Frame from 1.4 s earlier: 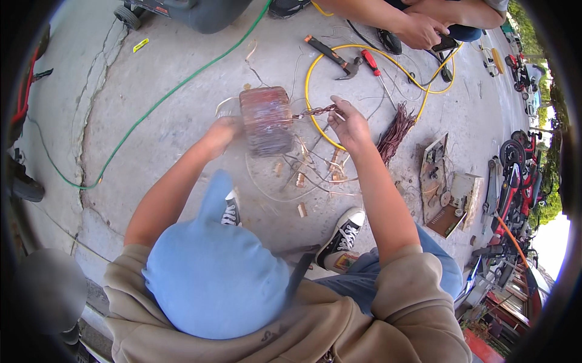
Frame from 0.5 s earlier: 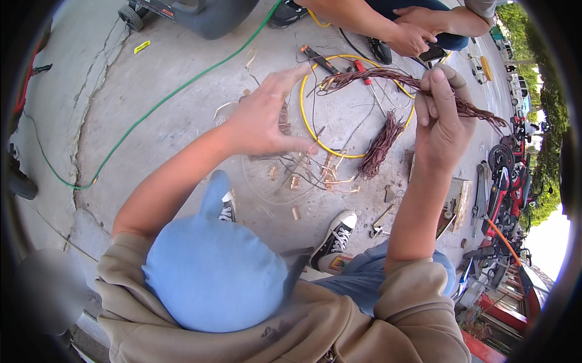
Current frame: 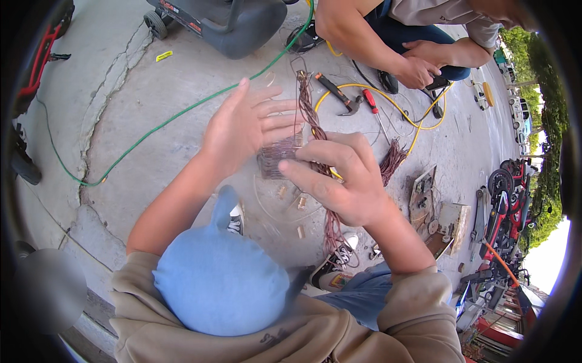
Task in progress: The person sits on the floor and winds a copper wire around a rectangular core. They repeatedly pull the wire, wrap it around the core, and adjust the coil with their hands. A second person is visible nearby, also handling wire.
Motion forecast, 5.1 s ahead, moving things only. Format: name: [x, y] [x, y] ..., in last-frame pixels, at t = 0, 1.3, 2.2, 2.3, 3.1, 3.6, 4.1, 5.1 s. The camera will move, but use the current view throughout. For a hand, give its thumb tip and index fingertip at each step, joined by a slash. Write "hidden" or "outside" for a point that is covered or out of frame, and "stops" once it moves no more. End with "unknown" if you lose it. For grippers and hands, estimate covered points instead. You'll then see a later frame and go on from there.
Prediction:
copper-wound core: [280, 152] [280, 152] [280, 152] [280, 152] [280, 152] [281, 146] [280, 148] [270, 135]
twisted copper wire bundle: [320, 154] [292, 127] [216, 114] [214, 137] [202, 147] [210, 152] [255, 150] [401, 66]
left hand: [259, 84]/[288, 89] [314, 131]/[296, 109] [224, 93]/[216, 132] [227, 104]/[216, 143] [201, 152]/[191, 155] [215, 154]/[205, 161] [259, 150]/[258, 147] [346, 140]/[335, 112]
right hand: [309, 185]/[285, 165] [362, 38]/[354, 84] [269, 100]/[269, 66] [262, 123]/[243, 89] [315, 122]/[311, 125] [292, 145]/[286, 145] [287, 147]/[284, 147] [464, 116]/[465, 99]

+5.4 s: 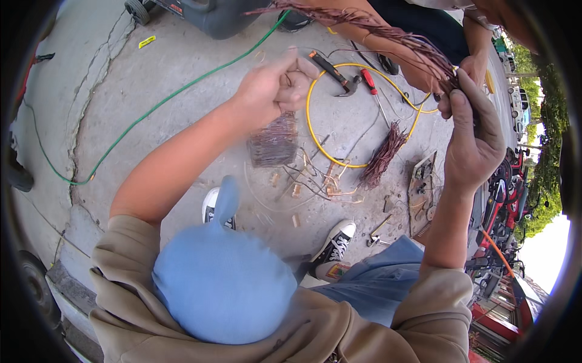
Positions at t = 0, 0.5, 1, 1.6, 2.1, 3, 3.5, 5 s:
twisted copper wire bundle: [382, 32] [217, 76] [152, 118] [188, 144] [194, 133] [241, 149] [226, 139] hidden
left hand: [293, 50]/[313, 70] [140, 13]/[189, 10] [46, 88]/[83, 111] [221, 134]/[213, 106] [199, 107]/[208, 124] [238, 152]/[241, 145] [247, 142]/[251, 130] [259, 139]/[258, 132]
right hand: [451, 99]/[456, 76] [242, 132]/[248, 117] [179, 148]/[183, 161] [213, 147]/[221, 134] [323, 118]/[318, 121] [297, 128]/[291, 131] [280, 133]/[277, 131] [276, 131]/[273, 130]

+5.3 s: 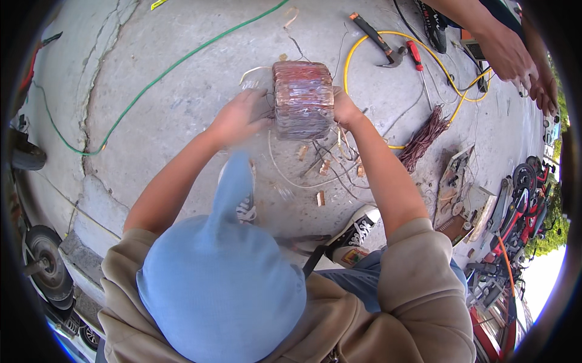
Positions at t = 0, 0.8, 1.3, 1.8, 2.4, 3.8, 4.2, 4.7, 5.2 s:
copper-wound core: [303, 100] [305, 100] [305, 100] [305, 100] [300, 101] [305, 99] [303, 99] [298, 117] [298, 117]
twisted copper wire bundle: hidden [409, 104] [176, 72] [193, 74] [233, 86] [252, 100] [311, 96] [377, 98] [484, 94]
left hand: [266, 115]/[265, 93] [323, 96]/[322, 52] [191, 52]/[197, 79] [202, 72]/[203, 86] [246, 73]/[248, 93] [280, 108]/[276, 106] [281, 107]/[282, 104] [261, 91]/[259, 83] [325, 109]/[330, 88]
right hand: [308, 100]/[306, 96] [419, 99]/[424, 94] [296, 48]/[297, 32] [352, 89]/[351, 88] [332, 90]/[339, 82] [320, 98]/[314, 96] [317, 99]/[312, 95] [394, 99]/[392, 98] [547, 143]/[547, 131]

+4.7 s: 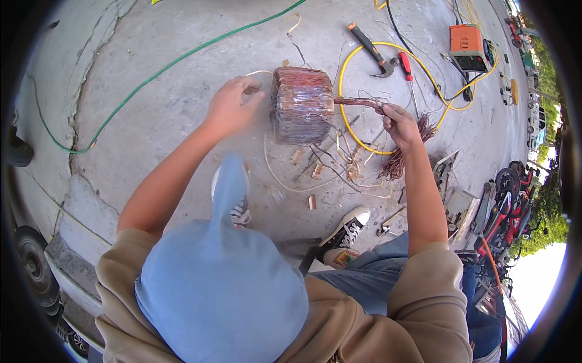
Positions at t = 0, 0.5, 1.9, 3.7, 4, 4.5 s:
twisted copper wire bundle: [368, 104] [474, 105] [457, 184] [389, 136] [374, 147] [301, 168]
left hand: [259, 94]/[257, 86] [326, 115]/[330, 94] [404, 169]/[436, 138] [430, 143]/[406, 151] [424, 119]/[397, 134] [295, 57]/[284, 63]
right hand: [385, 106]/[382, 105] [531, 148]/[531, 137] [490, 201]/[486, 200] [360, 143]/[346, 142] [359, 160]/[340, 160] [300, 183]/[296, 182]

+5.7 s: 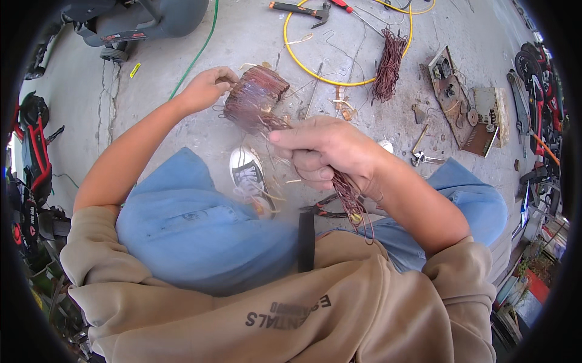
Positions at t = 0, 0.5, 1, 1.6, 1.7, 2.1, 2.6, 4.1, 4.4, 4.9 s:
twisted copper wire bundle: [335, 177] [273, 35] [286, 90] [255, 27] [250, 30] [216, 39] [199, 54] [213, 82] [217, 74] [206, 79]
left hand: [231, 86]/[236, 84] [224, 89]/[237, 79] [240, 63]/[250, 69] [281, 159]/[287, 152] [279, 144]/[285, 137] [211, 13]/[224, 27] [192, 27]/[196, 36] [228, 76]/[227, 80] [236, 75]/[236, 76] [230, 82]/[230, 81]
right hand: [276, 129]/[293, 156] [223, 29]/[236, 41] [292, 98]/[319, 115] [220, 7]/[232, 20] [218, 10]/[229, 23] [205, 35]/[207, 40] [250, 40]/[248, 38] [268, 114]/[267, 109] stops

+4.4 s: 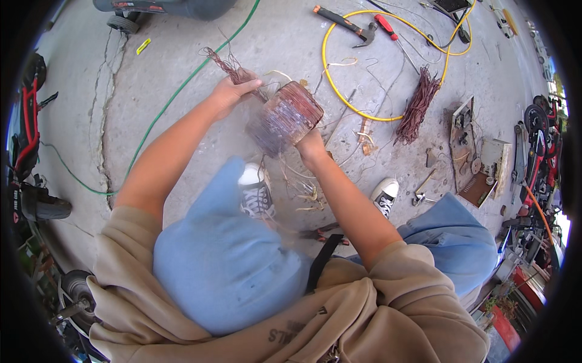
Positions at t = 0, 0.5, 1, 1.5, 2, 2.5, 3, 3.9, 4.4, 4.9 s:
copper-wound core: [285, 119] [285, 119] [285, 118] [287, 118] [284, 117] [286, 116] [291, 107] [281, 116] [300, 136] [300, 141]
twisted copper wire bundle: [238, 75] [225, 77] [232, 87] [236, 90] [301, 144] [266, 85] [391, 180] [545, 230] hidden hidden
left hand: [260, 82]/[259, 81] [252, 88]/[252, 86] [264, 101]/[274, 94] [272, 101]/[274, 104] [251, 93]/[251, 102] [259, 67]/[265, 71] [245, 120]/[235, 107] [286, 132]/[263, 126] [305, 164]/[281, 141] [249, 123]/[256, 128]
right hand: [285, 131]/[286, 124] [284, 129]/[286, 124] [287, 129]/[287, 125] [288, 132]/[287, 126] [303, 152]/[304, 149] [293, 134]/[292, 135] [415, 196]/[416, 194] [555, 232]/[552, 232] unknown

